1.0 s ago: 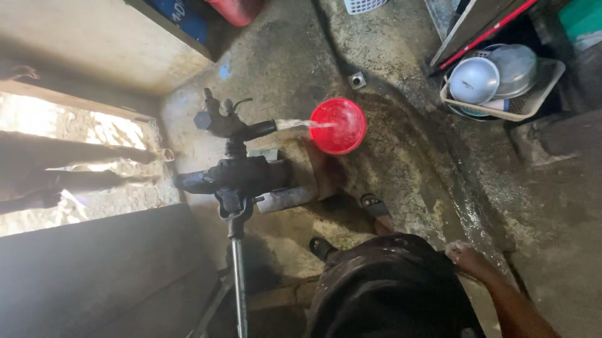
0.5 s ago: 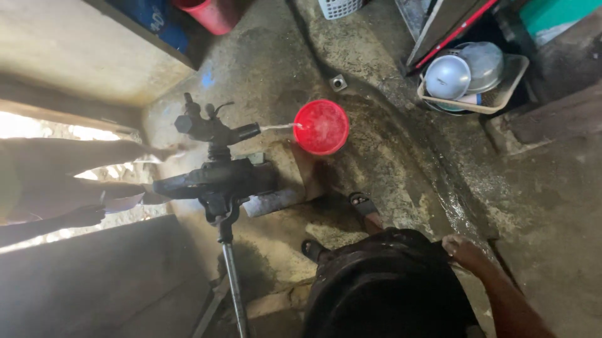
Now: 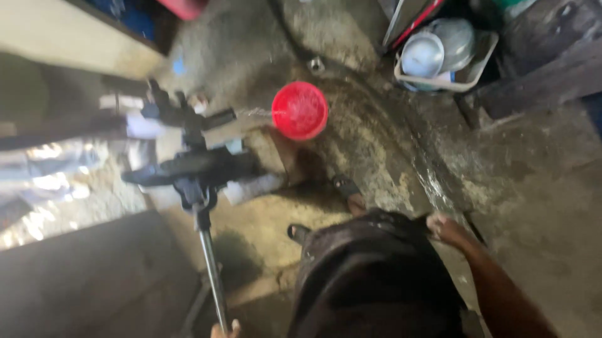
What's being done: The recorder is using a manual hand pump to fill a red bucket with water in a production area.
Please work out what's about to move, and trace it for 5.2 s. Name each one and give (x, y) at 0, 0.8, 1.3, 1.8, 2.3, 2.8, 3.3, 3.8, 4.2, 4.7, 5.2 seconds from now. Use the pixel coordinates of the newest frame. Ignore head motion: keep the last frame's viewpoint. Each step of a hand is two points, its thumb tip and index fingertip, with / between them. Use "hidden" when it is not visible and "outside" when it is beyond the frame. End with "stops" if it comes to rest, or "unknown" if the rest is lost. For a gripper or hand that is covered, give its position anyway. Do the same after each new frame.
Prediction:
metal pump handle: (214, 280) (236, 296) (251, 296) (261, 298) (261, 290) (257, 294) (251, 288) (263, 274) (272, 242) (289, 228) (277, 234)
left hand: (229, 316)/(226, 328) (257, 333)/(255, 333) (270, 334)/(273, 335) (274, 334)/(277, 333) (282, 329)/(282, 329) (282, 334)/(279, 334) (280, 329)/(277, 333) (290, 327)/(291, 325) (294, 302)/(290, 303) (298, 278)/(295, 282) (293, 285)/(293, 283)
right hand: (427, 222)/(426, 221) (377, 196)/(378, 197) (323, 205)/(321, 202) (337, 187)/(338, 183) (325, 192)/(327, 188) (322, 188)/(323, 184) (324, 184)/(325, 179) (328, 182)/(329, 177) (353, 172)/(354, 168) (447, 180)/(447, 177) (435, 219)/(434, 215)

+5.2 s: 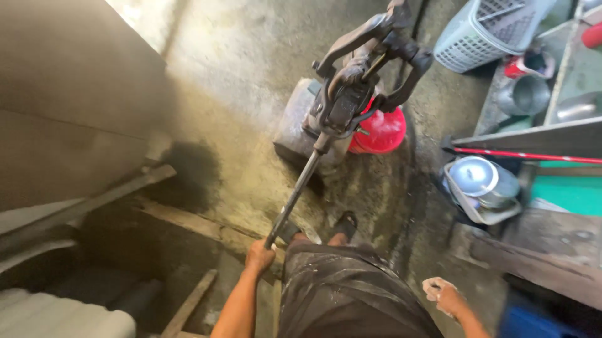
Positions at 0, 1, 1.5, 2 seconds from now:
right hand: (425, 288)/(424, 285) (430, 256)/(427, 258) (435, 221)/(435, 222) (428, 184)/(428, 185)

